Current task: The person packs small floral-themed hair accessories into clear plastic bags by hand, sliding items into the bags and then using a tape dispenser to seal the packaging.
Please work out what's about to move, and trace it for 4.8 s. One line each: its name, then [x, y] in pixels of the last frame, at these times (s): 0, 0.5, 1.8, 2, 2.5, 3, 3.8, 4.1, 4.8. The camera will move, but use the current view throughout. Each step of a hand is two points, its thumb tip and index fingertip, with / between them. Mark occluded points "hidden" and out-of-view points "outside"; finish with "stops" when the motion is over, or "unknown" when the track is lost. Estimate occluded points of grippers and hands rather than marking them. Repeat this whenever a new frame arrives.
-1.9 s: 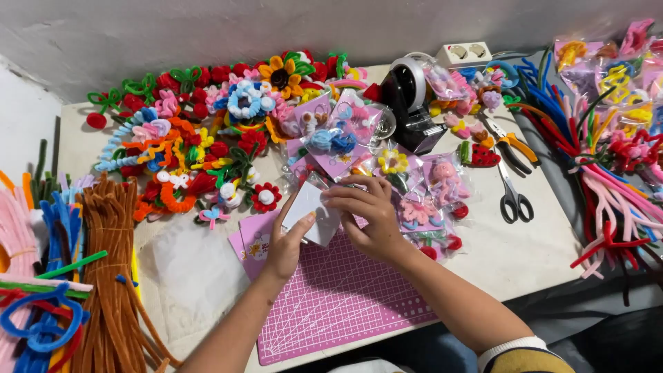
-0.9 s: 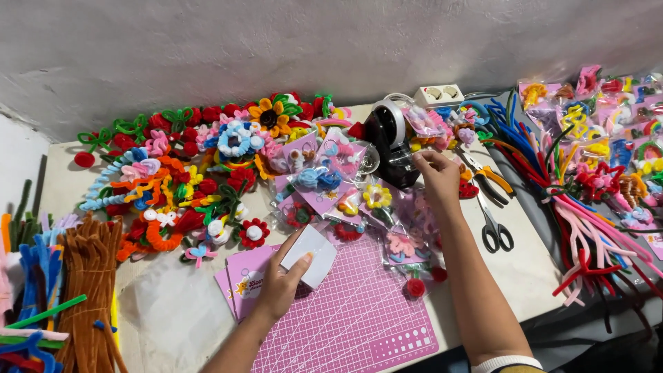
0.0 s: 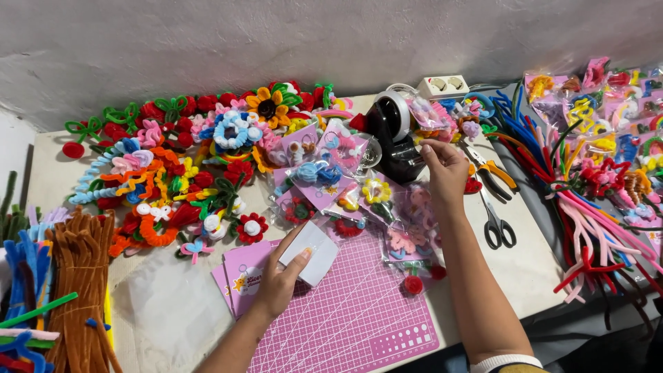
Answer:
piece of clear tape: hidden hidden [415, 162] [414, 162] [419, 160] [420, 161] [421, 163] [423, 165] [343, 241]
right hand: [424, 146]/[421, 142] [423, 152]/[440, 136] [428, 169]/[424, 164] [428, 170]/[417, 163] [427, 166]/[431, 153] [428, 169]/[437, 156] [424, 175]/[435, 157] [432, 173]/[441, 159] [353, 250]/[353, 208]

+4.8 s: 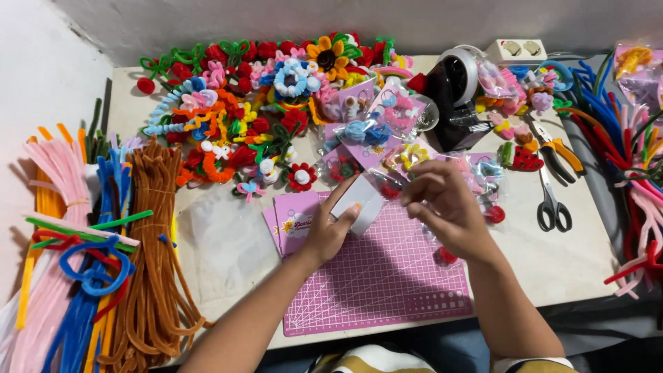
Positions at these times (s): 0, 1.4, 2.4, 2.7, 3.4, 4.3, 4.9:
bagged strawberry hair clip on pink card with white back: [358, 203] [360, 200] [362, 200] [363, 200] [364, 198] [355, 194] [365, 179]
piece of clear tape: [399, 197] [375, 198] [374, 201] [373, 201] hidden hidden hidden
left hand: [359, 208]/[361, 179] [364, 217]/[368, 178] [367, 223]/[374, 179] [365, 221]/[373, 178] [367, 222]/[374, 177] [357, 216]/[354, 170] [347, 202]/[337, 154]
right hand: [408, 206]/[414, 164] [376, 208]/[381, 183] [372, 209]/[380, 184] [374, 211]/[381, 184] [373, 209]/[378, 190] [379, 194]/[390, 180] [382, 200]/[390, 171]

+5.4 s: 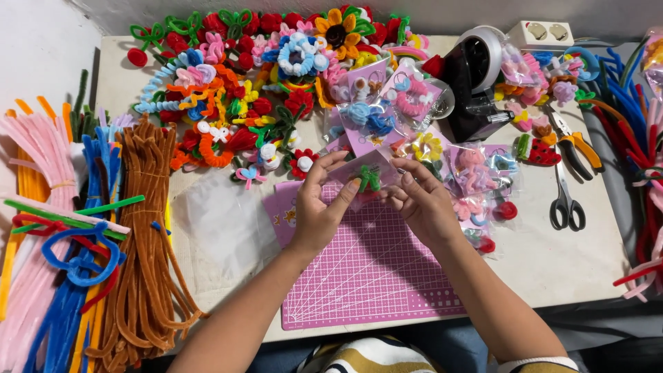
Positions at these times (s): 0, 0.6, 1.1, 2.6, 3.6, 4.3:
bagged strawberry hair clip on pink card with white back: [365, 178] [354, 182] [372, 158] [413, 171] [515, 167] [516, 170]
left hand: [358, 182]/[346, 152] [347, 170]/[331, 149] [359, 185]/[345, 145] [362, 193]/[359, 149] [375, 211]/[389, 187] [371, 213]/[388, 182]
right hand: [404, 177]/[395, 163] [369, 206]/[373, 174] [384, 187]/[385, 163] [448, 159]/[434, 156] [531, 158]/[540, 147] [547, 146]/[553, 131]

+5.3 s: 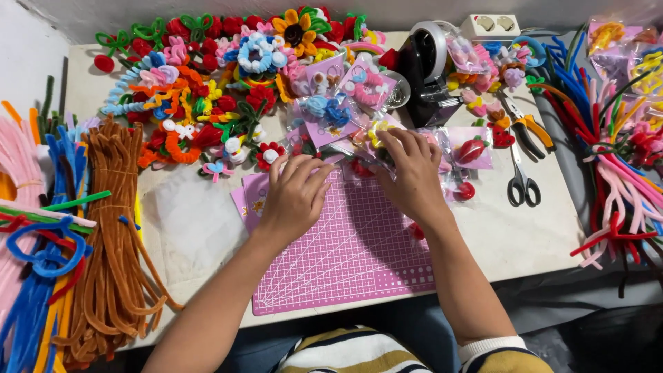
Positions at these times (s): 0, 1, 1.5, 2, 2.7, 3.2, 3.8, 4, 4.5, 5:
clear plastic bag: hidden hidden hidden hidden [200, 213] [303, 170] [335, 192] [337, 198] [349, 214] [349, 211]
left hand: [327, 183]/[331, 168] [301, 169]/[301, 151] [262, 188]/[261, 164] [236, 228]/[203, 182] [178, 214]/[169, 183] [283, 152]/[318, 138] [314, 164]/[327, 151] [331, 174]/[323, 155] [340, 186]/[336, 174] [339, 183]/[340, 174]
right hand: [374, 167]/[378, 134] [369, 177]/[370, 150] [370, 179]/[372, 148] [369, 177]/[369, 147] [367, 180]/[368, 147] [367, 168]/[363, 147] [359, 174]/[355, 176] [348, 181]/[346, 183] [354, 178]/[347, 165] [350, 179]/[345, 172]

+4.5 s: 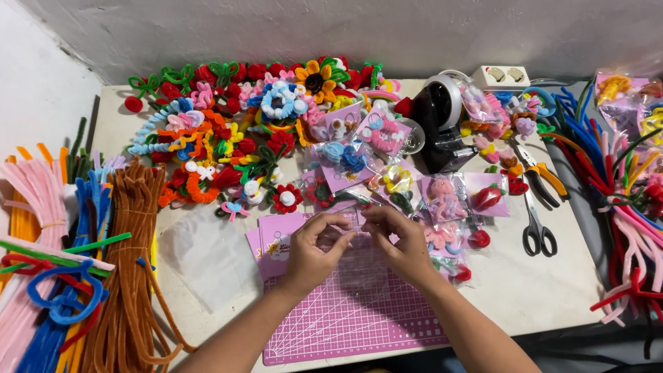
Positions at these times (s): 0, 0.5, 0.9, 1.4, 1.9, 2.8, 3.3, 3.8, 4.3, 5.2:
clear plastic bag: [362, 264] [361, 261] [360, 264] [357, 270] [362, 271] [366, 281] [360, 267] [293, 221] [272, 236] [293, 245]
pink backing card with logo: [279, 243] [279, 243] [279, 243] [279, 243] [279, 243] [279, 243] [279, 243] [279, 243] [280, 247] [299, 240]
left hand: [354, 235]/[350, 223] [352, 233]/[354, 223] [357, 236]/[348, 245] [352, 241]/[345, 261] [352, 233]/[352, 253] [344, 235]/[342, 253] [351, 237]/[350, 240] [259, 187]/[269, 198] [239, 181]/[244, 191] [247, 184]/[255, 189]
right hand: [367, 226]/[361, 214] [363, 228]/[359, 221] [365, 236]/[367, 240] [360, 238]/[366, 242] [363, 239]/[363, 241] [372, 240]/[378, 246] [367, 234]/[367, 228] [363, 229]/[361, 220] [311, 255]/[312, 246] [304, 242]/[302, 228]

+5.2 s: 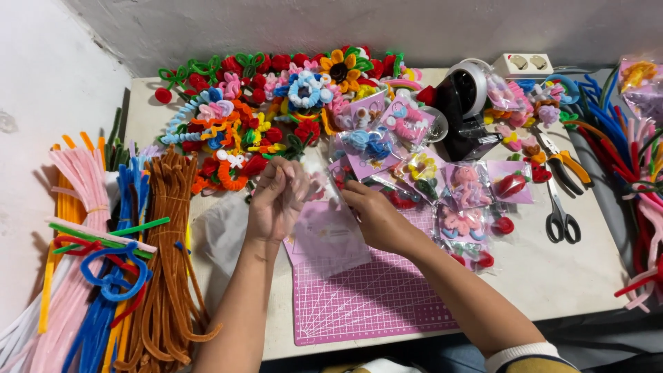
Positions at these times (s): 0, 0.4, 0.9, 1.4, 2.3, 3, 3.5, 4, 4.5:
clear plastic bag: [326, 228] [363, 263] [381, 250] [370, 243] [366, 233] [370, 218] [376, 213] stops
pink backing card with logo: [331, 223] [410, 170] [387, 178] [382, 192] [371, 207] [372, 202] [377, 199] [372, 209] [373, 220]
left hand: [282, 169]/[289, 173] [367, 215]/[371, 221] [374, 220]/[376, 220] [369, 209]/[369, 211] [366, 201]/[360, 194] [361, 204]/[352, 178] [361, 205]/[355, 177] [363, 206]/[355, 178] [366, 211]/[360, 184]
right hand: [335, 226]/[333, 212] [431, 158]/[434, 145] [416, 174]/[409, 157] [410, 183]/[395, 169] [381, 198]/[372, 182] [385, 192]/[382, 177] [388, 184]/[388, 177] [386, 191]/[384, 190] [479, 154]/[481, 148]

